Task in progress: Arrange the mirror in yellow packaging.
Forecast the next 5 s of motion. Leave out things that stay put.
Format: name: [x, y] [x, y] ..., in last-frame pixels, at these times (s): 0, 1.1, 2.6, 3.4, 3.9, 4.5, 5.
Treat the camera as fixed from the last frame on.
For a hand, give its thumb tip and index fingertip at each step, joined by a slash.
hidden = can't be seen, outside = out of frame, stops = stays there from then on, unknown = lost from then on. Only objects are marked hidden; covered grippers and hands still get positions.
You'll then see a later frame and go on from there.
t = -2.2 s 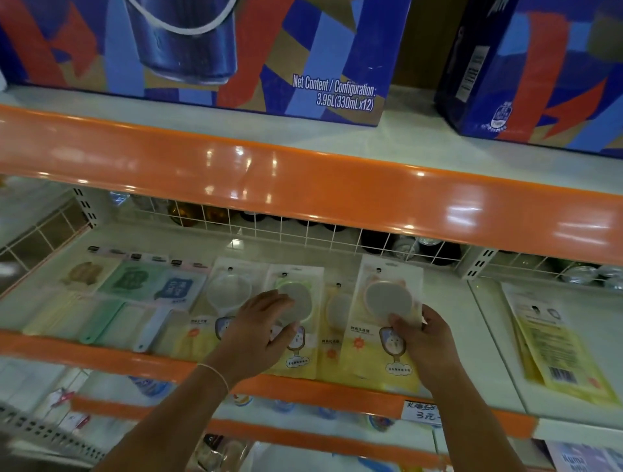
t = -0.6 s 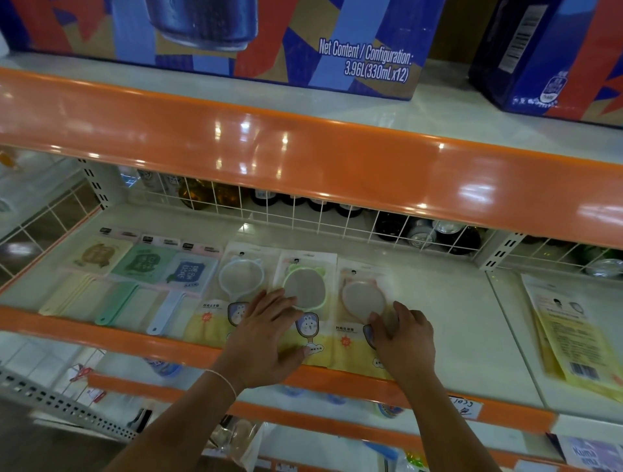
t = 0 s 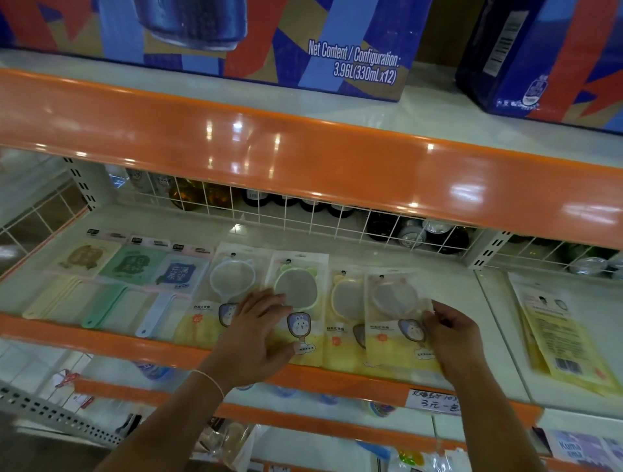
pink hand mirror in yellow packaging: [399, 322] [422, 324] [419, 323] [427, 327] stops
yellow hand mirror in yellow packaging: [560, 333] [560, 333] [560, 333] [560, 333] [557, 326] [577, 336] [523, 319]
left hand: [299, 343]/[292, 310] [390, 347]/[374, 326] [391, 348]/[378, 316] [417, 339]/[395, 313] [531, 337]/[512, 311] [578, 360]/[562, 336] [517, 301]/[520, 318]
right hand: [425, 314]/[416, 303] [415, 339]/[414, 321] [404, 335]/[400, 303] [442, 337]/[433, 311] [562, 343]/[572, 334] [593, 357]/[618, 336] [564, 345]/[547, 325]

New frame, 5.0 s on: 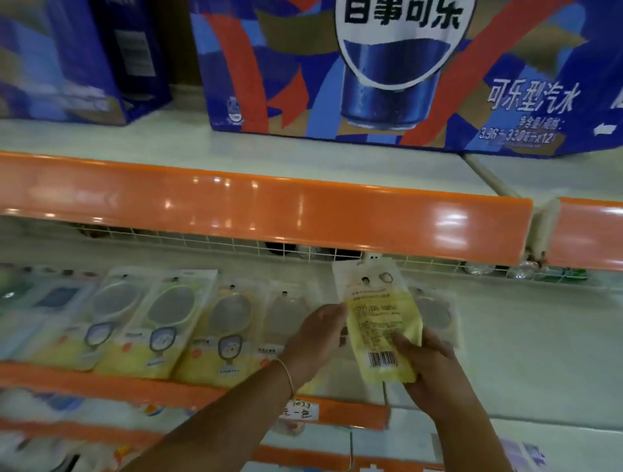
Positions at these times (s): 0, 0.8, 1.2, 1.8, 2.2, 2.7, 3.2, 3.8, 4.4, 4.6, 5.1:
yellow hand mirror in yellow packaging: [378, 319] [179, 299] [183, 317] [222, 352] [268, 342] [233, 327] [227, 326] [225, 326] stops
left hand: [350, 301]/[362, 318] [166, 283]/[191, 290] [143, 291]/[152, 290] [168, 332]/[172, 356] [160, 329]/[170, 329] [162, 360]/[168, 334] [166, 364]/[169, 336] [167, 364]/[169, 334] [170, 361]/[168, 335] [178, 359]/[178, 335] [217, 325]/[219, 314]
right hand: [392, 340]/[385, 322] [158, 337]/[184, 288] [212, 307]/[197, 303] [234, 345]/[230, 338] [277, 337]/[275, 336] [241, 314]/[246, 306] [214, 332]/[240, 325] [209, 339]/[233, 327] [209, 354]/[226, 342] [193, 365]/[219, 344] [242, 343]/[264, 331]

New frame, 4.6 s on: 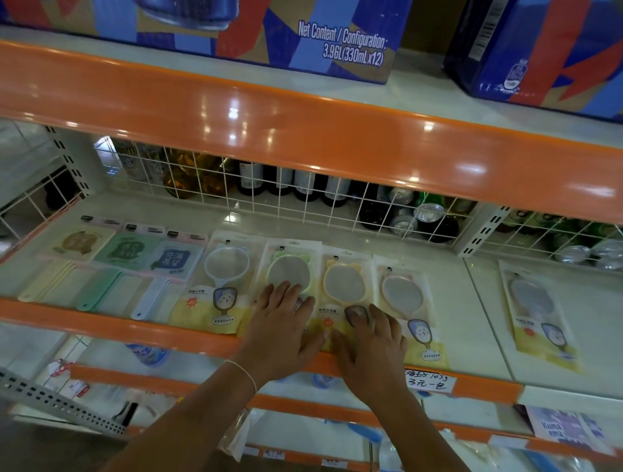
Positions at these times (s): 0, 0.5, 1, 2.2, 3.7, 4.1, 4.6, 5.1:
pink hand mirror in yellow packaging: [538, 314] [538, 314] [541, 314] [536, 340] [421, 323] [453, 322] [409, 317] [399, 307]
left hand: [322, 328]/[306, 304] [375, 299]/[354, 287] [528, 299]/[504, 288] [547, 319]/[547, 326] [403, 306]/[397, 286] [394, 311]/[387, 296] [388, 328]/[383, 317] [395, 339]/[383, 320]
right hand: [338, 335]/[349, 315] [395, 318]/[396, 306] [555, 317]/[564, 306] [596, 369]/[589, 333] [439, 311]/[451, 290] [473, 311]/[483, 292] [430, 305]/[436, 284] [423, 298]/[435, 297]

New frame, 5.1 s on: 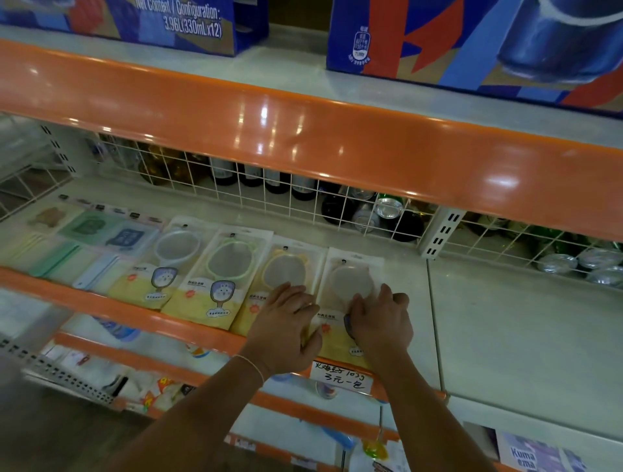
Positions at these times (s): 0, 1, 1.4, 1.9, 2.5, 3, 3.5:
right hand: [358, 294]/[376, 295] [350, 299]/[367, 290] [348, 302]/[364, 288] [336, 303]/[352, 281] [337, 307]/[344, 285] [350, 307]/[359, 292] [368, 316]/[368, 308]

